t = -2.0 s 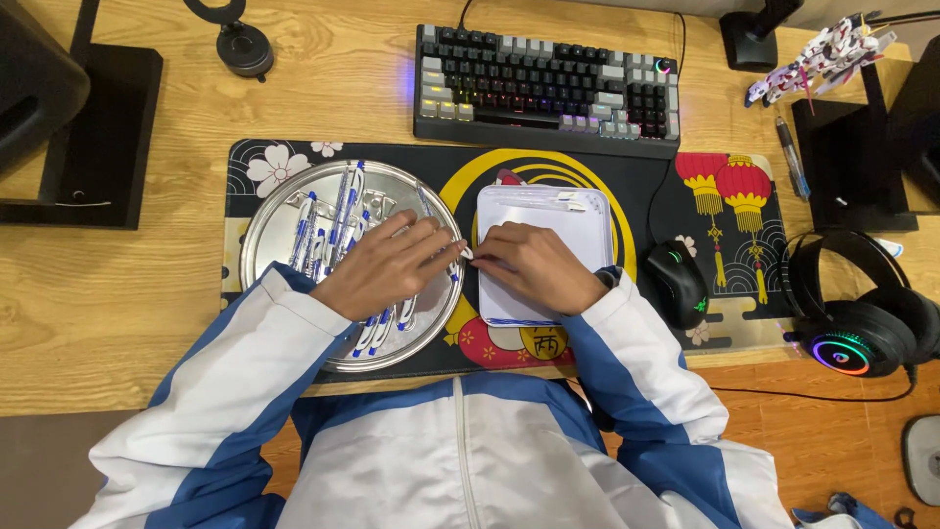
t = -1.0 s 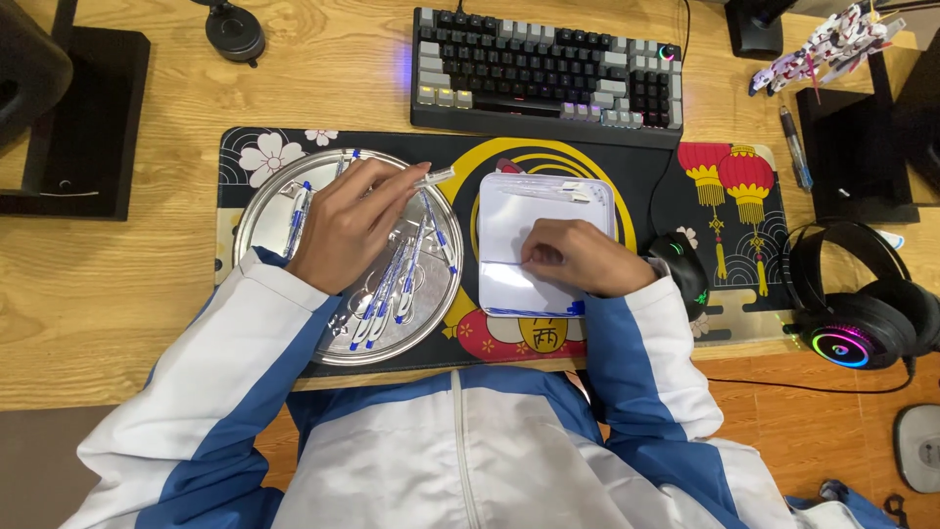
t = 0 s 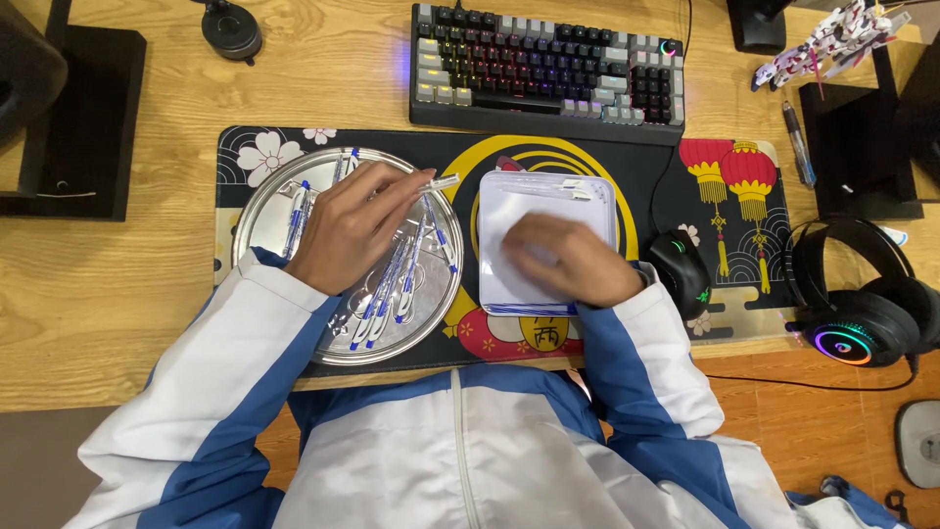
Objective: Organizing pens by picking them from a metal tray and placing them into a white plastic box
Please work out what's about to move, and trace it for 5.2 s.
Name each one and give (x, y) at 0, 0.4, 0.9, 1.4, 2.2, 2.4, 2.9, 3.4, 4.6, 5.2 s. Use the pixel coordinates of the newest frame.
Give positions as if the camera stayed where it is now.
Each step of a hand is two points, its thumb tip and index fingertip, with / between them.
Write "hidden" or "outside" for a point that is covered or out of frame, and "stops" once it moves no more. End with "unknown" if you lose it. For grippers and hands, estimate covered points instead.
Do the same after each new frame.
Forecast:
right hand: (510, 258)/(502, 250) (524, 226)/(523, 200) (522, 225)/(518, 216) (512, 238)/(503, 222) (565, 206)/(572, 197) (565, 204)/(574, 197) (562, 205)/(565, 199) (570, 204)/(569, 195) (562, 207)/(574, 190) (540, 219)/(539, 205)

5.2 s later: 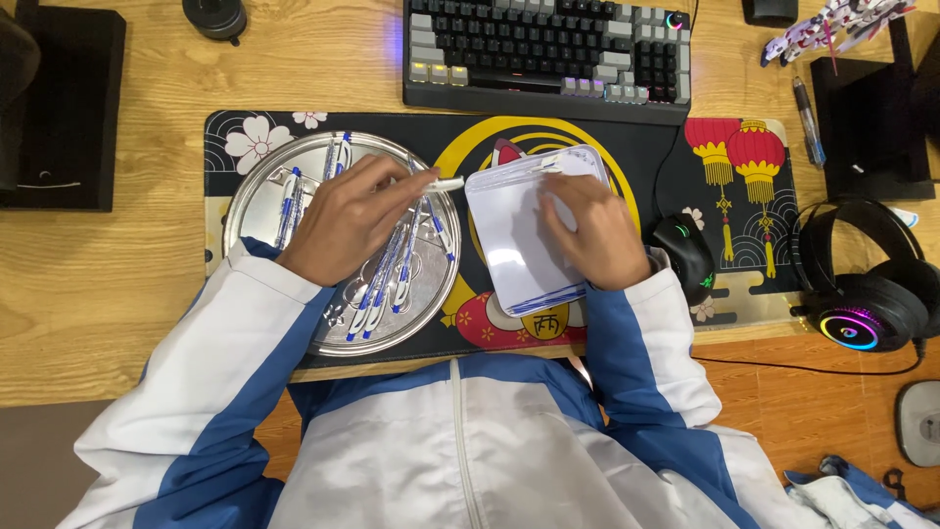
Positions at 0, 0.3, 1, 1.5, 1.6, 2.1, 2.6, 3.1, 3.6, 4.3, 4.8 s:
white plastic box: (542, 231) (542, 231) (542, 231) (542, 231) (542, 231) (542, 231) (542, 231) (542, 231) (542, 231) (561, 226) (558, 224)
clear pen barrel with white grip: (429, 188) (447, 219) (443, 222) (444, 224) (446, 222) (439, 210) stops
left hand: (409, 192)/(434, 178) (419, 223)/(454, 220) (425, 225)/(448, 226) (421, 225)/(454, 218) (421, 228)/(454, 218) (415, 217)/(443, 208) (418, 212)/(443, 202) stops
right hand: (541, 204)/(539, 189) (482, 239)/(468, 200) (476, 244)/(469, 234) (481, 244)/(470, 233) (476, 248)/(469, 234) (513, 237)/(506, 225) (463, 370)/(455, 363) (478, 355)/(467, 346) (479, 350)/(466, 343) (465, 325)/(450, 333) (630, 177)/(621, 134)

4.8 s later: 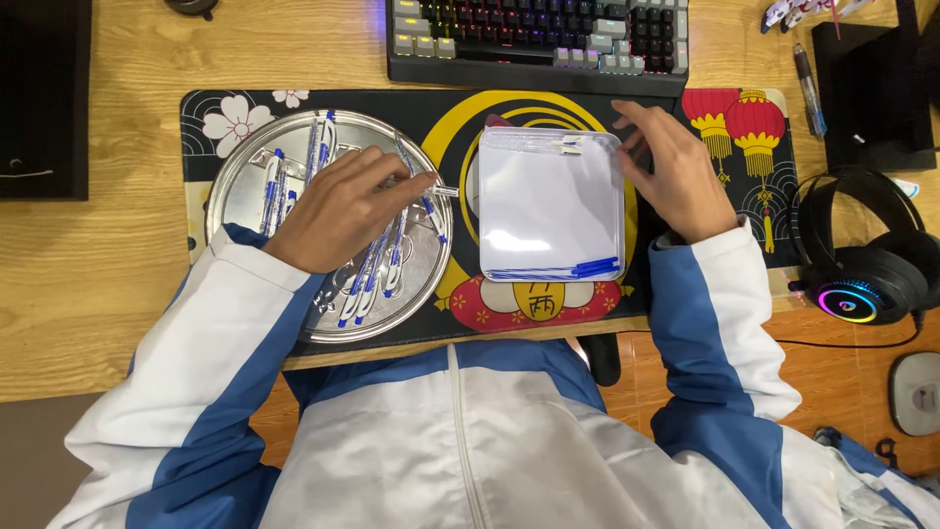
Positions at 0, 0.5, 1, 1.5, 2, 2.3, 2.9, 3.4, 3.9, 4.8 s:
right hand: (623, 152)/(613, 107) (616, 150)/(597, 112) (623, 153)/(612, 141) (609, 192)/(612, 187) (606, 155)/(615, 145) (606, 153)/(617, 139) (608, 181)/(614, 167) (599, 168)/(600, 152) (594, 167)/(593, 162) (603, 157)/(607, 152)

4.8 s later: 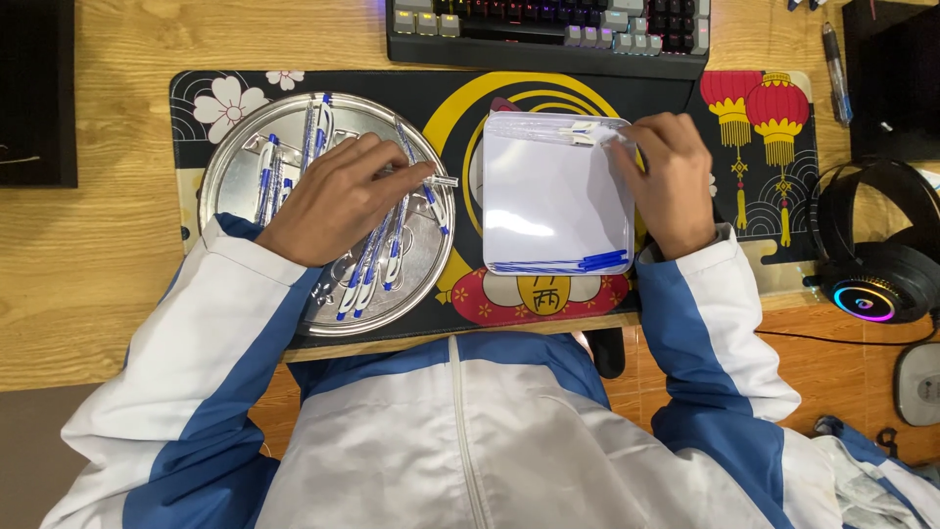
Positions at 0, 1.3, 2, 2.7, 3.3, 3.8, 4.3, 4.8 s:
right hand: (616, 142)/(621, 136) (611, 158)/(628, 158) (601, 147)/(621, 143) (623, 142)/(631, 142) (608, 150)/(617, 143) (632, 126)/(639, 130) (624, 122)/(631, 125) (638, 126)/(641, 134)

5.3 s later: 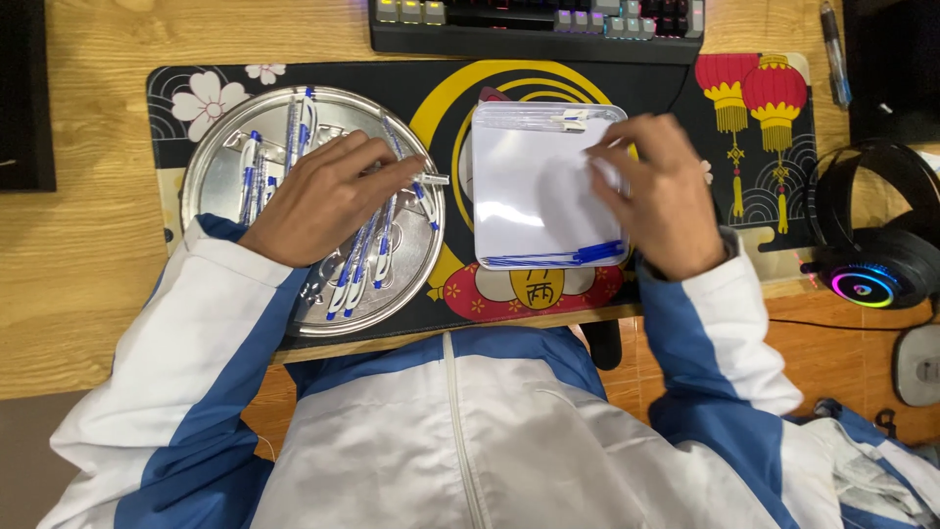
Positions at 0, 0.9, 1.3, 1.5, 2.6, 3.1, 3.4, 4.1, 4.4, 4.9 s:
clear pen barrel with white grip: (417, 178) (507, 152) (532, 137) (533, 130) stops
blue and white capped pen: (413, 179) (413, 179) (413, 179) (413, 179) (413, 179) (406, 198) (406, 201) (390, 155) (406, 165) (402, 171)
left hand: (396, 181)/(422, 160) (402, 189)/(431, 153) (402, 199)/(429, 173) (403, 197)/(429, 172) (404, 202)/(406, 164) (395, 192)/(408, 182) (400, 202)/(408, 196) (387, 165)/(407, 148) (398, 176)/(422, 149) (404, 179)/(422, 152)
right hand: (586, 164)/(591, 150) (556, 157)/(553, 149) (564, 149)/(571, 135) (565, 137)/(576, 127) (464, 178)/(473, 176) (450, 198)/(453, 195) (450, 198)/(459, 200) (485, 155)/(472, 156) (425, 214)/(421, 215) (420, 219)/(417, 220)

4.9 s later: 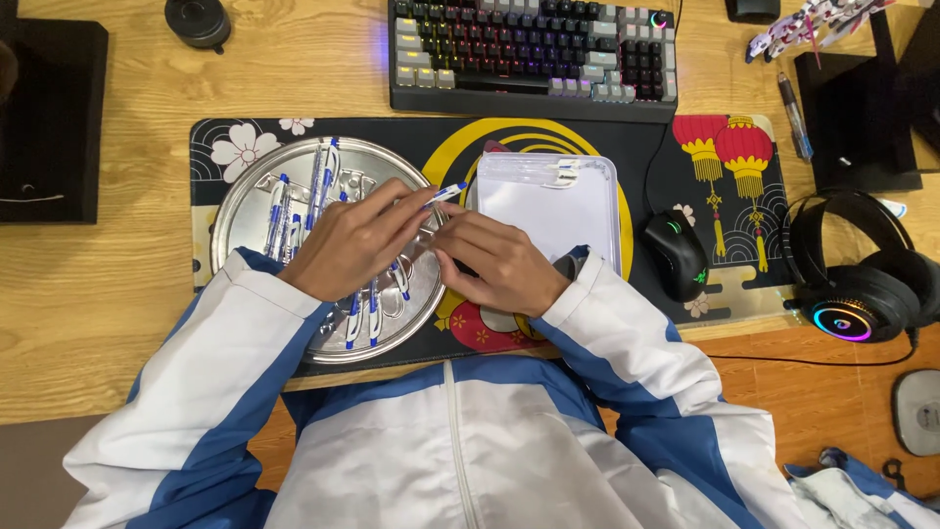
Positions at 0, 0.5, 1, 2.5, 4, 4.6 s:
left hand: (420, 217)/(437, 194) (420, 231)/(445, 203) (419, 205)/(437, 181) (422, 205)/(428, 194) (421, 211)/(416, 204) (424, 218)/(427, 206)
right hand: (434, 251)/(430, 253) (416, 265)/(431, 275) (499, 186)/(475, 228) (438, 255)/(440, 265) (462, 215)/(468, 252) (487, 186)/(505, 240)

